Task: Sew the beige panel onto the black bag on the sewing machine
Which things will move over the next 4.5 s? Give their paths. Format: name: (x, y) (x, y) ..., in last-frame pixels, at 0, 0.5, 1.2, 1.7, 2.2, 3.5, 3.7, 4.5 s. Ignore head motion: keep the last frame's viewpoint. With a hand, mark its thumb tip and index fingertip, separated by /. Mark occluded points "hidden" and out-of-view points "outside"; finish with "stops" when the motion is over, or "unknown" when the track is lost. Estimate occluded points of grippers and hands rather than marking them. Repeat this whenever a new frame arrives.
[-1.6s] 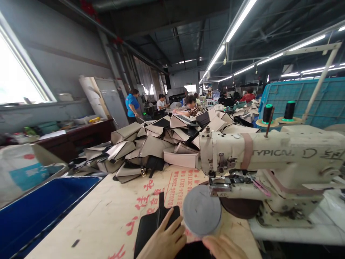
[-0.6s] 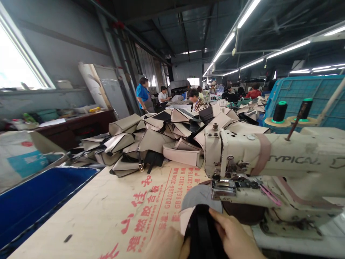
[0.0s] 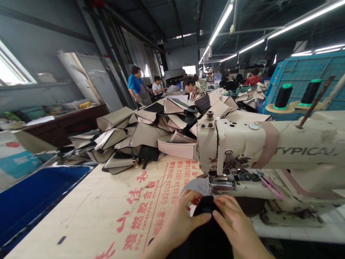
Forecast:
left hand: (208, 217)/(206, 203) (204, 209)/(202, 211) (203, 216)/(210, 207) (200, 213)/(205, 204) (200, 216)/(209, 212) (200, 212)/(203, 204) (202, 214)/(209, 207) (203, 210)/(208, 210)
right hand: (215, 214)/(210, 204) (206, 218)/(215, 222) (210, 215)/(218, 225) (210, 214)/(215, 222) (210, 216)/(217, 222) (214, 209)/(209, 208) (214, 210)/(210, 208) (215, 208)/(211, 210)

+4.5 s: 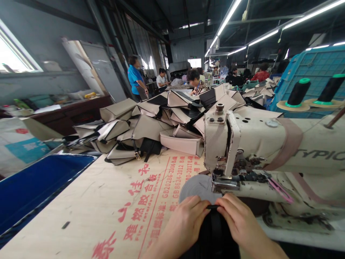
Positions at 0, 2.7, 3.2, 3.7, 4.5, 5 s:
black and beige bag: (214, 235) (172, 197) (175, 200) (174, 199) stops
left hand: (206, 211)/(212, 211) (216, 181)/(207, 175) (212, 174)/(212, 190) (209, 175)/(210, 186) (208, 173)/(210, 179) (209, 174)/(210, 179)
right hand: (220, 210)/(216, 211) (217, 186)/(210, 187) (219, 183)/(210, 185) (217, 183)/(212, 197) (228, 183)/(225, 196) unknown

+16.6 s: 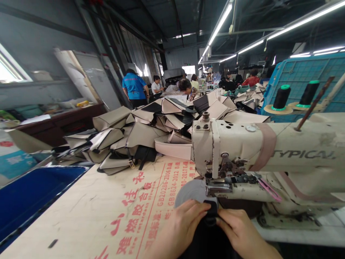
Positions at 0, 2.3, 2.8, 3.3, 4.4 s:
black and beige bag: (208, 237) (186, 211) (172, 222) (175, 212) (168, 216)
right hand: (217, 220)/(216, 227) (210, 188)/(205, 187) (209, 194)/(203, 197) (209, 189)/(205, 187) unknown

